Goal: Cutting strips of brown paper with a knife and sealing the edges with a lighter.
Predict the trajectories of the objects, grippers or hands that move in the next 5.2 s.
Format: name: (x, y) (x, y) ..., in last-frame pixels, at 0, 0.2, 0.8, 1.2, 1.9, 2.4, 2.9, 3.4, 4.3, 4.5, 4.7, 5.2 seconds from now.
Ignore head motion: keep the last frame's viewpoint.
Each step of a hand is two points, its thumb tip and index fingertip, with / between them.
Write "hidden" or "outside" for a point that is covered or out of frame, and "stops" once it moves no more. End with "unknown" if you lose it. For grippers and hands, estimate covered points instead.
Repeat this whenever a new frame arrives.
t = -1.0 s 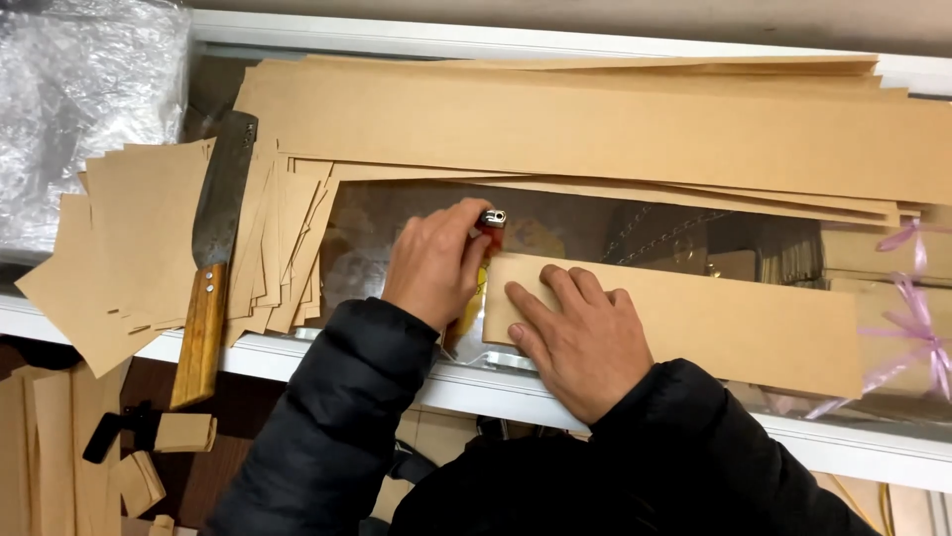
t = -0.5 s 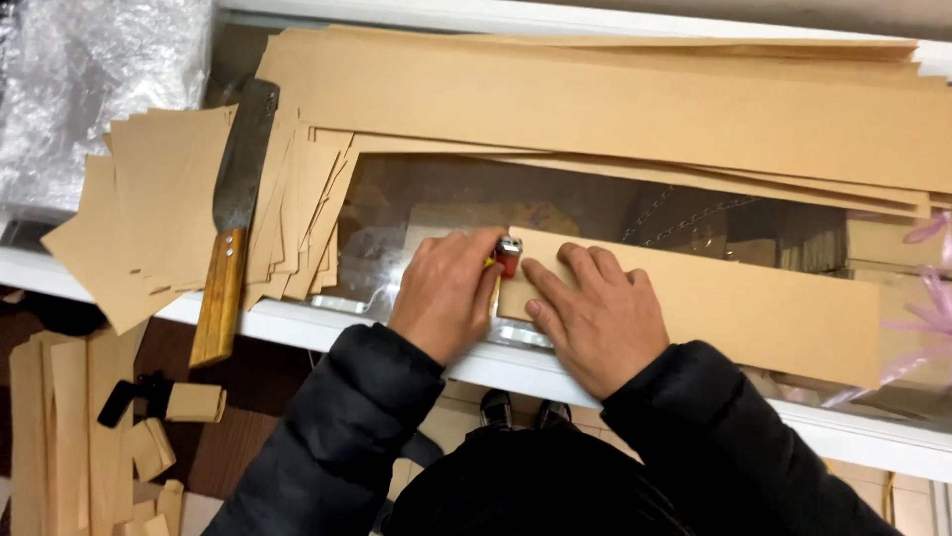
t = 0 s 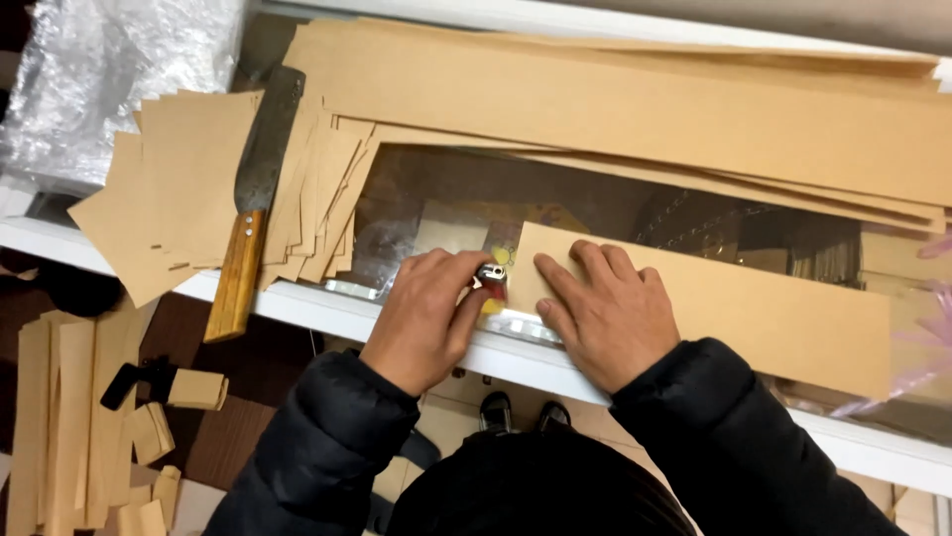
red lighter: (492, 280) (518, 259) (514, 237) (414, 277) (358, 333) stops
folded brown paper strip: (699, 310) (699, 308) (694, 310) (697, 308) (665, 286) (679, 365) (632, 422) (431, 417) (494, 347) (516, 368) (521, 370) (550, 345)
cleaver knife with wooden handle: (254, 199) (254, 199) (254, 199) (254, 199) (254, 199) (254, 199) (254, 199) (254, 199) (254, 199) (254, 199) (253, 192) (248, 223)
left hand: (484, 298)/(495, 270) (506, 279)/(520, 250) (510, 264)/(517, 234) (433, 285)/(426, 222) (432, 343)/(420, 290) (519, 403)/(500, 359) (449, 442)/(388, 334) (290, 401)/(285, 351) (262, 329)/(235, 284) (274, 284)/(234, 254) (271, 259)/(232, 223) (210, 350)/(200, 312)
right hand: (544, 304)/(543, 261) (542, 306)/(541, 262) (548, 308)/(548, 255) (604, 295)/(608, 228) (610, 293)/(639, 225) (583, 371)/(618, 294) (569, 404)/(540, 332) (446, 442)/(393, 358) (514, 373)/(513, 379) (532, 370)/(538, 389) (533, 367)/(531, 379) (568, 347)/(560, 356)

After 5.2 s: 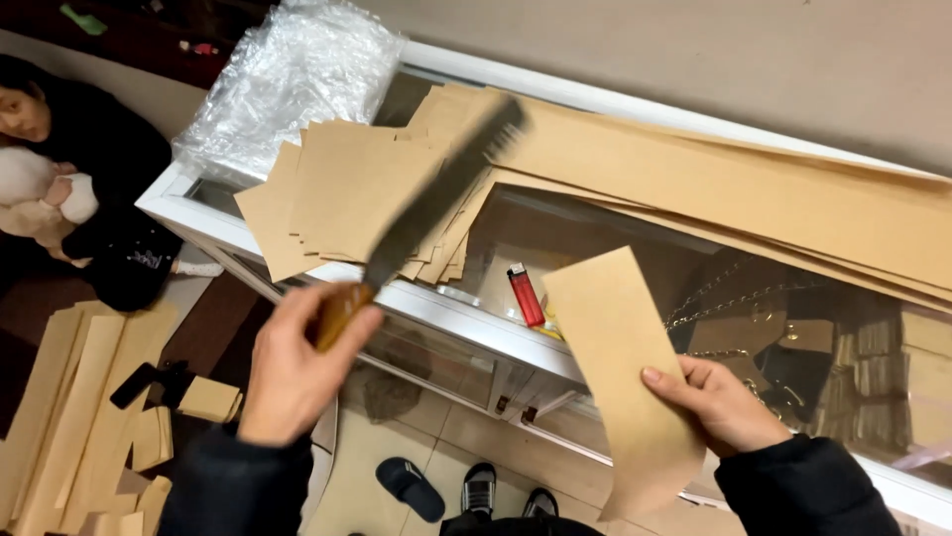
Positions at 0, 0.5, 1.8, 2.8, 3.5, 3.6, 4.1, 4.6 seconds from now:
folded brown paper strip: (628, 375) (647, 366) (644, 370) (652, 366) (653, 362) (656, 359) (640, 362) (577, 364)
cleaver knife with wooden handle: (419, 223) (433, 338) (433, 335) (439, 333) (440, 331) (440, 329) (441, 326) (490, 320)
left hand: (372, 321)/(355, 292) (368, 400)/(354, 359) (371, 396)/(352, 360) (381, 395)/(358, 356) (381, 391)/(360, 353) (379, 389)/(359, 353) (381, 386)/(360, 351) (464, 362)/(437, 324)
right hand: (648, 377)/(635, 387) (663, 359)/(643, 369) (661, 362)/(639, 369) (670, 360)/(646, 365) (672, 358)/(651, 362) (675, 356)/(653, 359) (661, 357)/(640, 360) (602, 377)/(590, 384)

